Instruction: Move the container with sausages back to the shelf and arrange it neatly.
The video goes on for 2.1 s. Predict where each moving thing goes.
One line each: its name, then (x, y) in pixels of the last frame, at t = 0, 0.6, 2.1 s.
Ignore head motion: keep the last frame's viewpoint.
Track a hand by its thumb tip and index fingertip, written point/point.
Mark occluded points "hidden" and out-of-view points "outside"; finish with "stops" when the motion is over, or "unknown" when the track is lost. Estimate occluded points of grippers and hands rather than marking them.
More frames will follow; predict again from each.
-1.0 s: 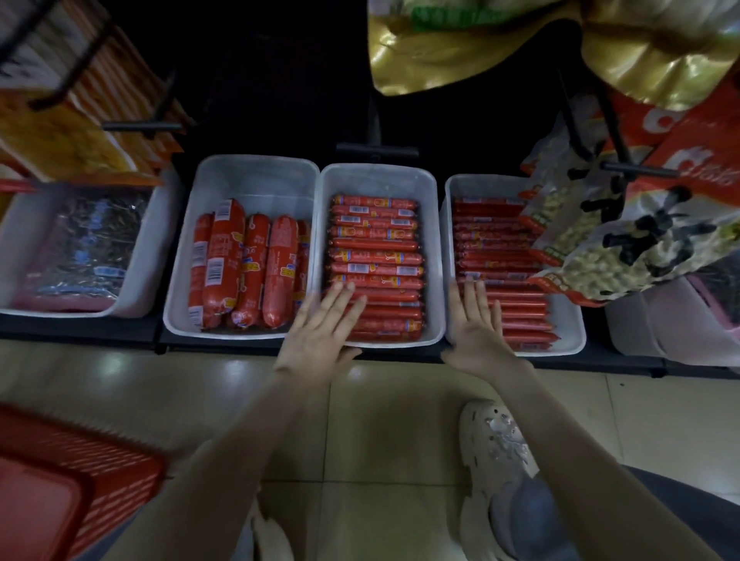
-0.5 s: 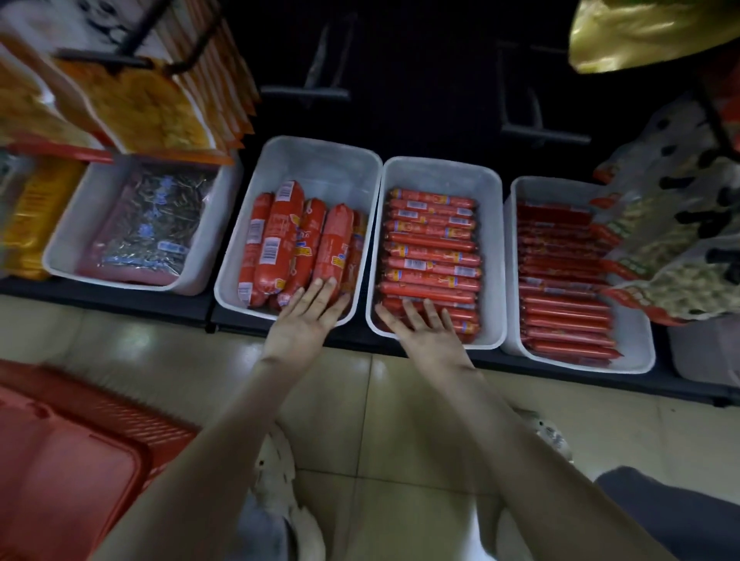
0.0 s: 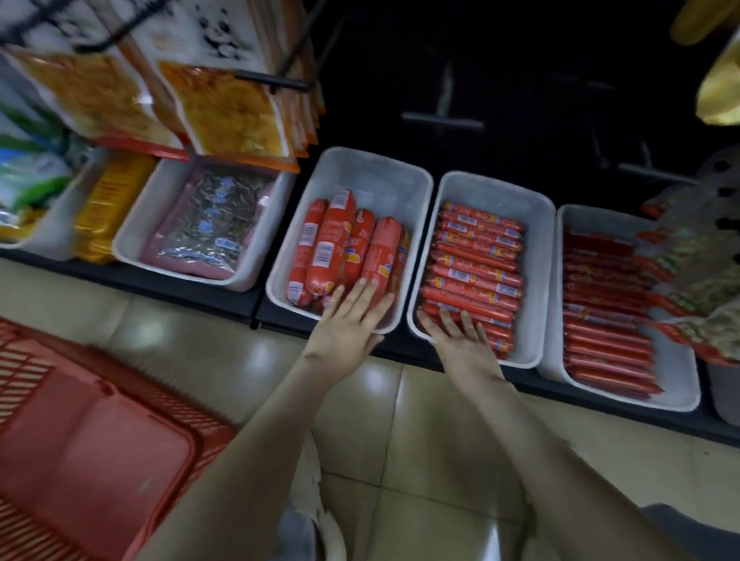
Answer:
white tray of thick red sausages: (351, 239) (350, 240) (368, 241)
white tray of small labeled sausages: (483, 268) (485, 271) (501, 272)
white tray of thin red sausages: (619, 308) (619, 308) (634, 307)
left hand: (377, 330)/(385, 293) (346, 324)/(334, 321) (478, 357)/(486, 335)
right hand: (446, 340)/(423, 306) (445, 345)/(430, 311) (575, 384)/(564, 360)

